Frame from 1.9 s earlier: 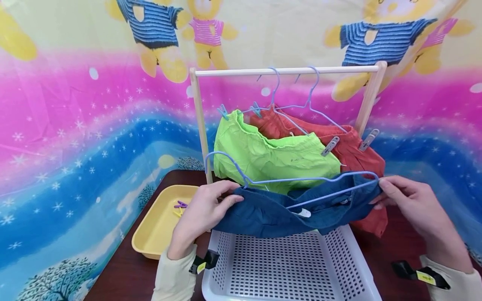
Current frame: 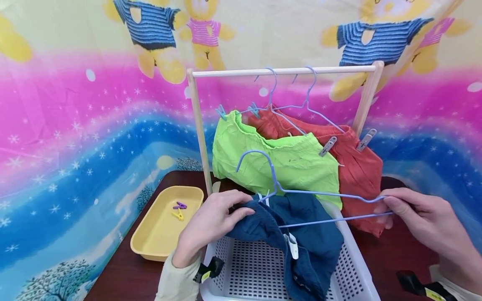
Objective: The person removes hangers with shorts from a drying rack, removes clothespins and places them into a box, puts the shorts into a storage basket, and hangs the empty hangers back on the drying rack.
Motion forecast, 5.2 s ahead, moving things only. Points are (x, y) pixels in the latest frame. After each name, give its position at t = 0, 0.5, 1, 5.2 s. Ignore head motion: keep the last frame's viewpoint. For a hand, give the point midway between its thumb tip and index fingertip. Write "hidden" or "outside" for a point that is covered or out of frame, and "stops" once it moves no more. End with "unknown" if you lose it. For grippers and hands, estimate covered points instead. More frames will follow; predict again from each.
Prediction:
dark teal shorts: (292, 234) (290, 234) (287, 233) (273, 243)
blue wire hanger: (278, 198) (292, 192) (302, 188) hidden
left hand: (256, 209) (253, 210) (248, 211) (200, 150)
right hand: (386, 202) (403, 199) (420, 193) unknown

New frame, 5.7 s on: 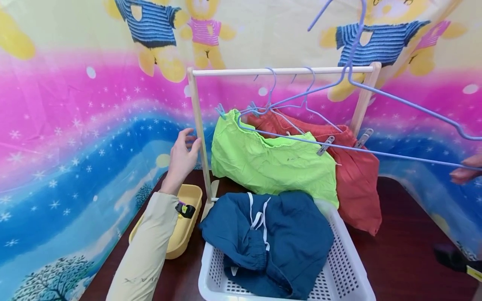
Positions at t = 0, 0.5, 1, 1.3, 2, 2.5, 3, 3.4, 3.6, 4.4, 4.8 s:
blue wire hanger: hidden hidden (275, 104) (268, 104) (251, 102) (250, 100) (244, 113) (240, 117) (234, 124) stops
left hand: (199, 133) (200, 133) (202, 133) (201, 133) (201, 133) (202, 133) (201, 133) (202, 136) (202, 139) (207, 161) (217, 181)

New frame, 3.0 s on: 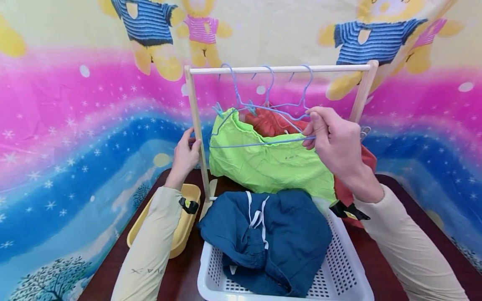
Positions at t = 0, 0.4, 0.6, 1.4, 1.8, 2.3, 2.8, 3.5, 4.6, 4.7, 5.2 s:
dark teal shorts: (270, 238) (270, 238) (270, 238) (270, 238) (270, 238) (270, 238) (272, 240) (273, 240) (283, 243) (283, 246) (277, 257)
blue wire hanger: (242, 113) (238, 117) (232, 124) stops
left hand: (199, 132) (200, 135) (200, 138) (205, 161) (216, 180) (226, 198) (223, 204) (221, 199) (236, 217) (234, 225) (233, 239)
right hand: (309, 115) (293, 139) (291, 156) (308, 178) (311, 190) (308, 199) (308, 204) (321, 203) (348, 213) (352, 220) (347, 239)

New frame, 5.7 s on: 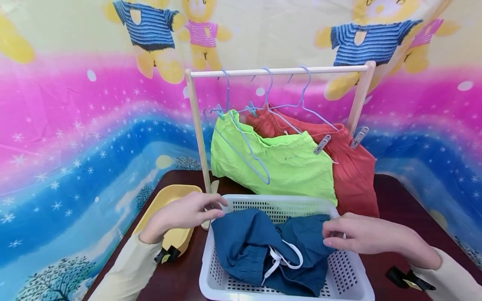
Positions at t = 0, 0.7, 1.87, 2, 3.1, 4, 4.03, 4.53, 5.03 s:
neon green shorts: (270, 161) (270, 161) (270, 161) (270, 161) (270, 161) (279, 164) (279, 164) (280, 163) (291, 160)
blue wire hanger: (267, 109) (267, 109) (267, 109) (267, 109) (267, 109) (267, 108) (267, 108) (264, 109) (273, 100)
turquoise clothespin: (220, 111) (220, 111) (220, 111) (220, 111) (220, 111) (220, 111) (220, 111) (221, 127) (225, 121)
large gray clothespin: (322, 145) (322, 145) (322, 145) (322, 145) (322, 145) (334, 135) (334, 135) (332, 133) (351, 121)
left hand: (227, 212) (206, 168) (197, 143) (198, 143) (202, 140) stops
right hand: (331, 244) (335, 197) (333, 155) (331, 156) (324, 155) (335, 148) (336, 148) (340, 149) (356, 134)

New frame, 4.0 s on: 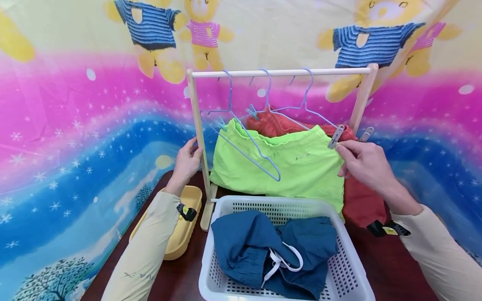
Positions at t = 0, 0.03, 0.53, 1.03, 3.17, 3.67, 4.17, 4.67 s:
neon green shorts: (280, 166) (280, 166) (281, 165) (292, 162) (306, 190) (299, 202) (294, 211) (293, 216)
blue wire hanger: (268, 110) (268, 109) (266, 110) (275, 101) (281, 130) (276, 148) (271, 158) (270, 167)
turquoise clothespin: (221, 125) (221, 125) (224, 128) (227, 123) (206, 156) (196, 174) (195, 185) (193, 196)
large gray clothespin: (336, 137) (336, 137) (334, 135) (353, 123) (397, 159) (387, 173) (377, 179) (372, 182)
left hand: (203, 141) (203, 141) (203, 141) (203, 141) (201, 146) (198, 157) (200, 173) (200, 200)
right hand: (337, 150) (337, 150) (341, 151) (359, 136) (404, 174) (396, 189) (385, 192) (378, 195)

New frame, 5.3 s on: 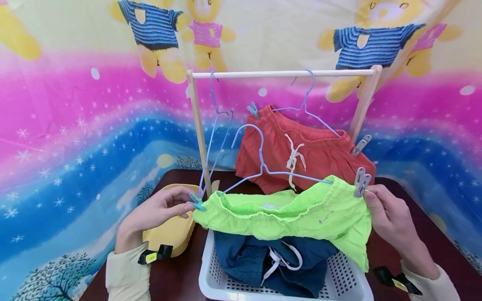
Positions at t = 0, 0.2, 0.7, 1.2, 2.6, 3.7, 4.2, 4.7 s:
blue wire hanger: (264, 173) (264, 174) (264, 175) (265, 175) (269, 182) stops
turquoise clothespin: (197, 202) (195, 204) (193, 206) (189, 202) (178, 189) (179, 216) (173, 225) (173, 225)
left hand: (194, 205) (192, 204) (187, 205) (181, 202) (174, 190) (178, 217) (176, 218) (177, 201)

